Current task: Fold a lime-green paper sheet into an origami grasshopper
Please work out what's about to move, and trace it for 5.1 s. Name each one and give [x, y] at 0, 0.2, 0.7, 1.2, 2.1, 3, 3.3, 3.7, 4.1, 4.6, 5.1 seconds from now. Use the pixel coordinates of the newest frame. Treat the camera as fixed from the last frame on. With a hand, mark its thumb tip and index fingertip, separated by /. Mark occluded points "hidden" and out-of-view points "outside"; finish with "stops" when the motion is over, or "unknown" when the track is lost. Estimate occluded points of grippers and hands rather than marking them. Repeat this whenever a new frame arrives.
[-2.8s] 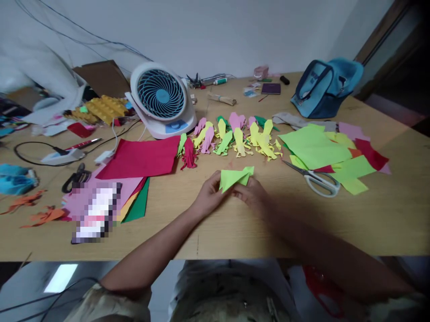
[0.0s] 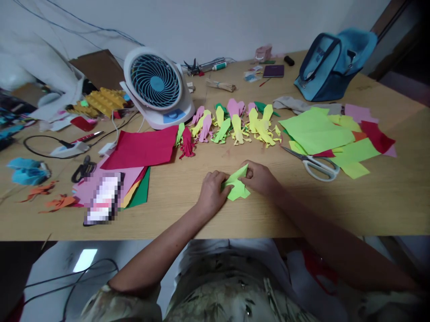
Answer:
folded lime-green paper: [236, 184] [237, 184] [238, 184] [238, 185] [239, 186] [236, 187] [237, 187] [238, 185] [234, 179] [227, 173] [237, 177]
left hand: [229, 186]/[230, 184] [230, 187]/[231, 183] [230, 186]/[232, 181] [229, 185]/[232, 182] [229, 186]/[234, 183] [227, 185]/[230, 185] [230, 184]/[230, 183] [230, 183]/[230, 181] [227, 179]/[225, 178] [222, 175]/[220, 175] [218, 174]/[216, 151]
right hand: [242, 179]/[242, 175] [240, 178]/[241, 172] [243, 173]/[244, 172] [243, 176]/[241, 170] [246, 171]/[243, 169] [249, 173]/[243, 174] [247, 174]/[242, 173] [240, 176]/[241, 172] [236, 170]/[237, 161] [230, 176]/[233, 163] [235, 175]/[234, 163]

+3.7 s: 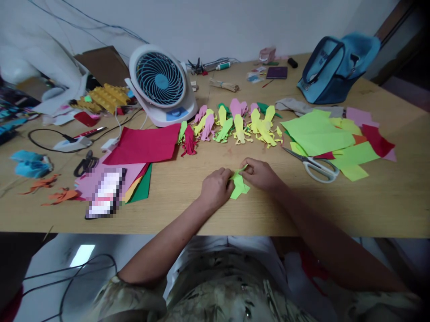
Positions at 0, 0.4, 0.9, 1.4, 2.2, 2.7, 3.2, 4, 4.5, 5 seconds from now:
folded lime-green paper: [239, 184] [235, 178] [229, 171] [238, 176] [239, 185] [235, 182] [232, 176] [235, 174] stops
left hand: [231, 182]/[231, 180] [228, 178]/[227, 176] [223, 173]/[222, 173] [220, 172]/[218, 150] [229, 182]/[229, 179] [226, 174]/[223, 163] [222, 169]/[222, 161] [216, 168]/[219, 168] [210, 170]/[219, 160] [215, 167]/[215, 166]
right hand: [241, 175]/[242, 171] [238, 169]/[239, 161] [231, 175]/[235, 162] [237, 174]/[236, 162] [233, 183]/[235, 174] [230, 178]/[233, 175] [229, 178]/[232, 165] [234, 173]/[233, 167] stops

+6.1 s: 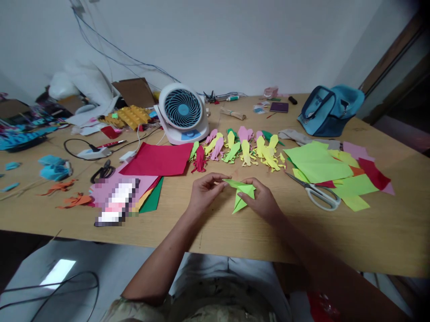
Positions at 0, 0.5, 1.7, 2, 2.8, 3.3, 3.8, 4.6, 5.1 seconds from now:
folded lime-green paper: [243, 193] [243, 194] [247, 197] [246, 207] [249, 215] [249, 212] [247, 215] [246, 217] [246, 221]
left hand: [228, 183]/[228, 179] [228, 180]/[230, 179] [248, 188]/[250, 187] [248, 198]/[248, 199] [246, 211]/[242, 203] [249, 233]/[248, 233] [244, 237]/[248, 228] [243, 237]/[246, 229] [240, 251]/[245, 239]
right hand: [239, 193]/[241, 186] [239, 193]/[241, 186] [243, 188]/[242, 183] [250, 207]/[243, 196] [249, 206]/[248, 208] [251, 203]/[249, 205] [253, 207]/[249, 207] [249, 209]/[246, 209] [252, 212]/[250, 213]

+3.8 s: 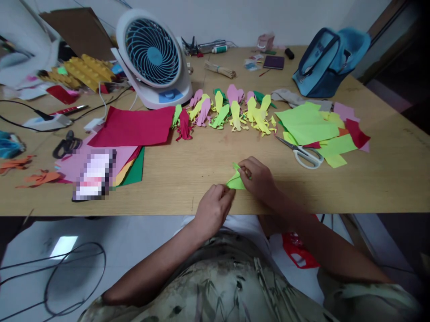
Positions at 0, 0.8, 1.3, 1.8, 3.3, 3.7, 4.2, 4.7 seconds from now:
folded lime-green paper: [236, 179] [235, 181] [235, 185] [236, 184] [236, 184] stops
left hand: [233, 198]/[237, 190] [231, 198]/[234, 191] [229, 209]/[234, 200] [225, 206]/[231, 202] [216, 209]/[227, 204] [220, 207]/[227, 204] [229, 196]/[239, 190] [228, 199]/[233, 193]
right hand: [241, 171]/[238, 171] [238, 173]/[234, 173] [240, 176]/[239, 177] [242, 176]/[240, 178] [241, 176]/[240, 178] [241, 178]/[239, 178] [240, 181]/[236, 181] [238, 186]/[234, 185]

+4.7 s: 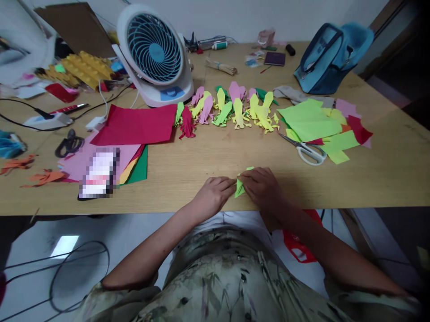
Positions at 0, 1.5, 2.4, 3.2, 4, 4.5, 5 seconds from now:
folded lime-green paper: [241, 184] [251, 168] [246, 163] [237, 163] [235, 166] [235, 167] [236, 162]
left hand: [233, 196]/[238, 190] [246, 174]/[244, 172] [236, 170]/[241, 167] [229, 165]/[231, 164] [231, 165]/[234, 161] stops
right hand: [243, 183]/[238, 182] [253, 171]/[260, 147] [248, 165]/[243, 163] [246, 170]/[241, 165] [239, 162]/[230, 155] [237, 164]/[223, 159] [237, 160]/[230, 139]

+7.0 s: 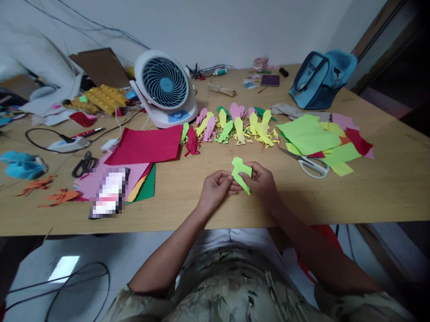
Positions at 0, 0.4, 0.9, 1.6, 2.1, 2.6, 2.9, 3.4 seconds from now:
folded lime-green paper: [241, 174] [239, 176] [235, 171] [231, 176] [229, 175] [229, 173] [226, 175] [239, 194]
left hand: [237, 176]/[235, 179] [237, 176]/[235, 182] [232, 173]/[230, 179] [229, 168]/[227, 175] [227, 168]/[226, 176] [224, 165]/[223, 174] [225, 166]/[223, 175] [239, 185]/[232, 187]
right hand: [238, 174]/[239, 170] [238, 175]/[237, 171] [236, 180]/[235, 174] [234, 188]/[230, 181] [231, 190]/[231, 186] [231, 192]/[235, 195] [246, 195]/[248, 202] [246, 213]/[236, 206]

